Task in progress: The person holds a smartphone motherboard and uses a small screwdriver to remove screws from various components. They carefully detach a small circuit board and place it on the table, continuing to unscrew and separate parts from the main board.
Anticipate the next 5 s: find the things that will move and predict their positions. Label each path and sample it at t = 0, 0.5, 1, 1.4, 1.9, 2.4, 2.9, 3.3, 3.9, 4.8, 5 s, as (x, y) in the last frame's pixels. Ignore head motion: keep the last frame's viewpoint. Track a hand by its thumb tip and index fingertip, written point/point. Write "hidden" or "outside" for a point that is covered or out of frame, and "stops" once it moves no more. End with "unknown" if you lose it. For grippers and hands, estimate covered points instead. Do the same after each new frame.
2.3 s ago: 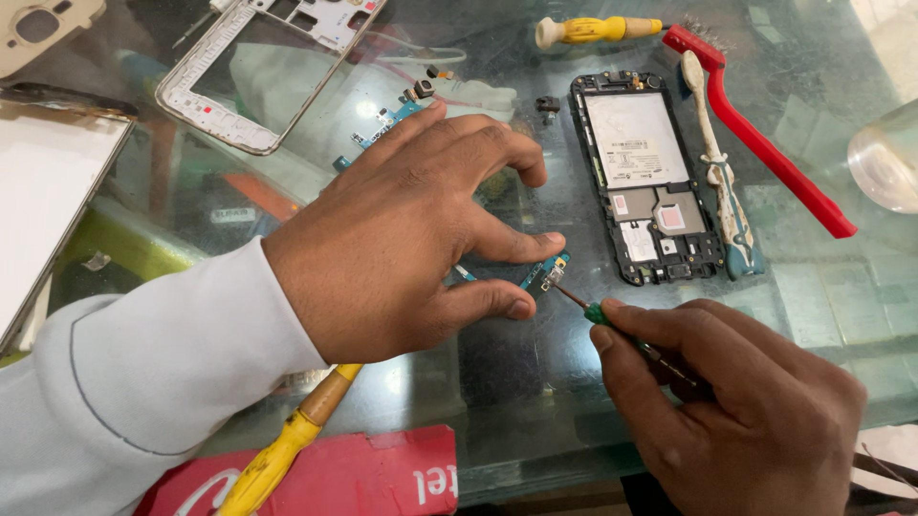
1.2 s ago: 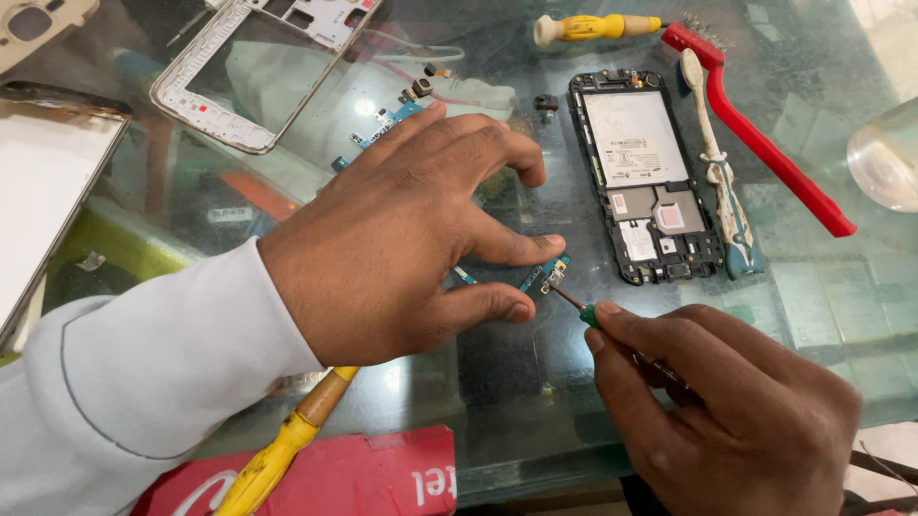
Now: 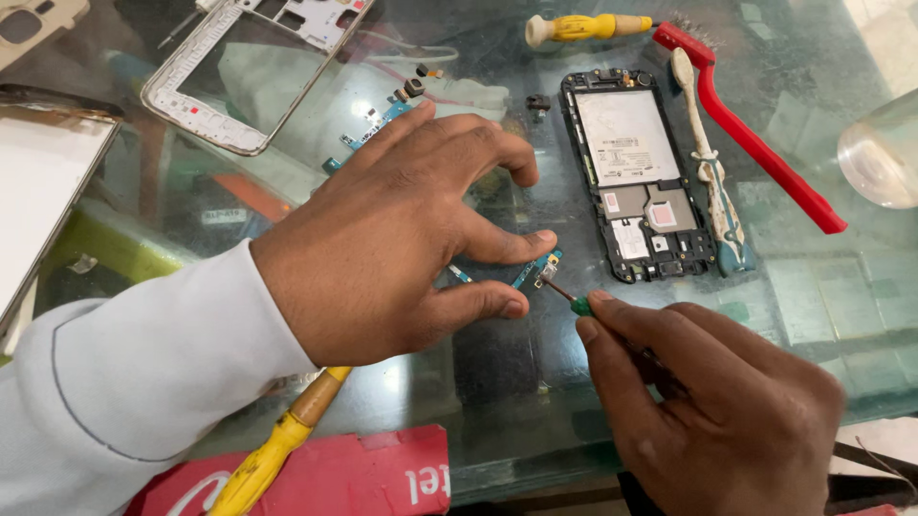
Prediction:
green-tipped precision screwdriver: (620, 334) (631, 336) (627, 335) (626, 334) (625, 330) (641, 270) (648, 227) (653, 204) (665, 228) (708, 339) (651, 341)
blue smartphone motherboard: (536, 271) (539, 271) (538, 276) (538, 275) (536, 273) (539, 239) (553, 197) (550, 192) (609, 203) (580, 193) (571, 210)
left hand: (518, 320)/(545, 259) (518, 320)/(548, 260) (517, 324)/(548, 265) (519, 324)/(548, 265) (517, 321)/(547, 264) (513, 289)/(541, 229) (534, 216)/(582, 161) (519, 214)/(566, 176) (614, 228)/(598, 193) (539, 233)/(553, 186) (537, 234)/(552, 198)
right hand: (593, 330)/(606, 298) (601, 320)/(620, 297) (595, 330)/(611, 303) (597, 329)/(613, 306) (593, 323)/(606, 294) (629, 262)/(640, 248) (644, 221)/(655, 213) (645, 202)/(661, 193) (664, 234)/(677, 223) (660, 333)/(689, 256) (630, 351)/(663, 329)

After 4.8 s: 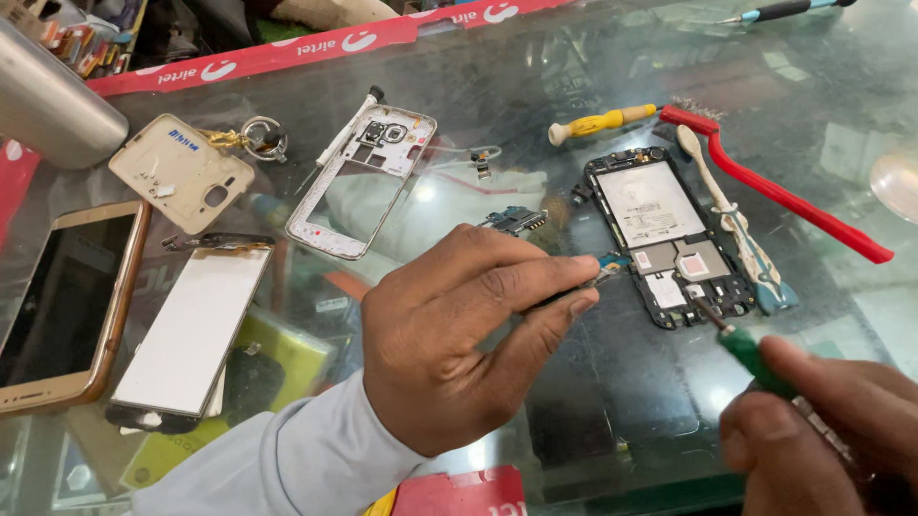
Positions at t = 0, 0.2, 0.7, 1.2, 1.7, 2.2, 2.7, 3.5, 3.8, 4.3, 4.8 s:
green-tipped precision screwdriver: (782, 387) (729, 394) (704, 399) (709, 411) (706, 396) (704, 409) (708, 415) (690, 404) (721, 413) (695, 404) (700, 400)
blue smartphone motherboard: (605, 265) (600, 280) (595, 291) (595, 295) (591, 301) (591, 304) (586, 304) stops
left hand: (578, 301)/(580, 263) (577, 302)/(580, 274) (573, 306)/(587, 289) (577, 312)/(579, 294) (566, 313)/(570, 306) (573, 314)/(565, 318) (564, 316)/(556, 320) (567, 314)/(555, 326) (560, 309)/(553, 317) (564, 309)/(555, 317) (571, 311)/(558, 316)
right hand: (729, 384)/(742, 305) (709, 406)/(739, 380) (684, 402)/(706, 380) (687, 410)/(710, 381) (680, 401)/(697, 374) (682, 411)/(699, 385) (694, 421)/(713, 397) (671, 394)/(691, 371) (701, 409)/(712, 384) (678, 404)/(693, 377) (685, 400)/(702, 368)

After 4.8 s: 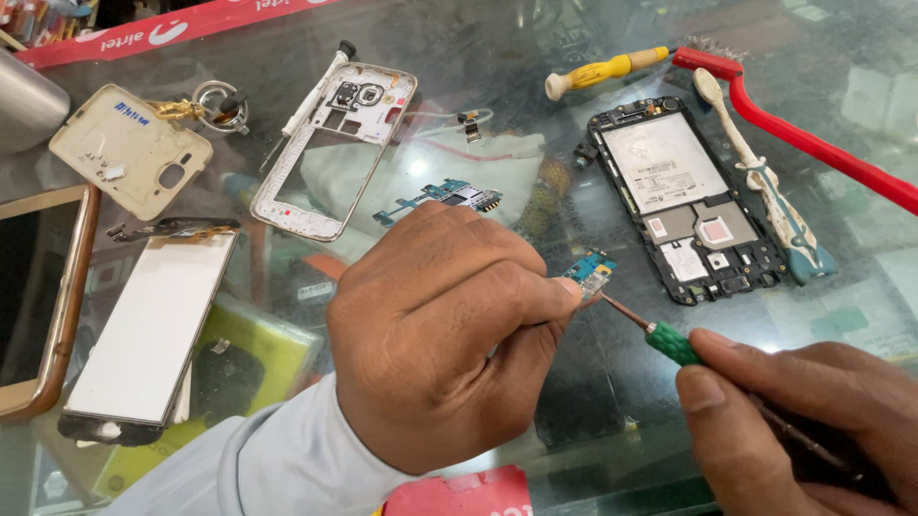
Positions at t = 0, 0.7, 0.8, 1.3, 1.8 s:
green-tipped precision screwdriver: (716, 376) (703, 377) (702, 378) (694, 373) (676, 369)
right hand: (700, 377)/(717, 341) (679, 371)/(701, 338) (677, 370)/(698, 337) (672, 367)/(688, 331) (663, 361)/(681, 328)

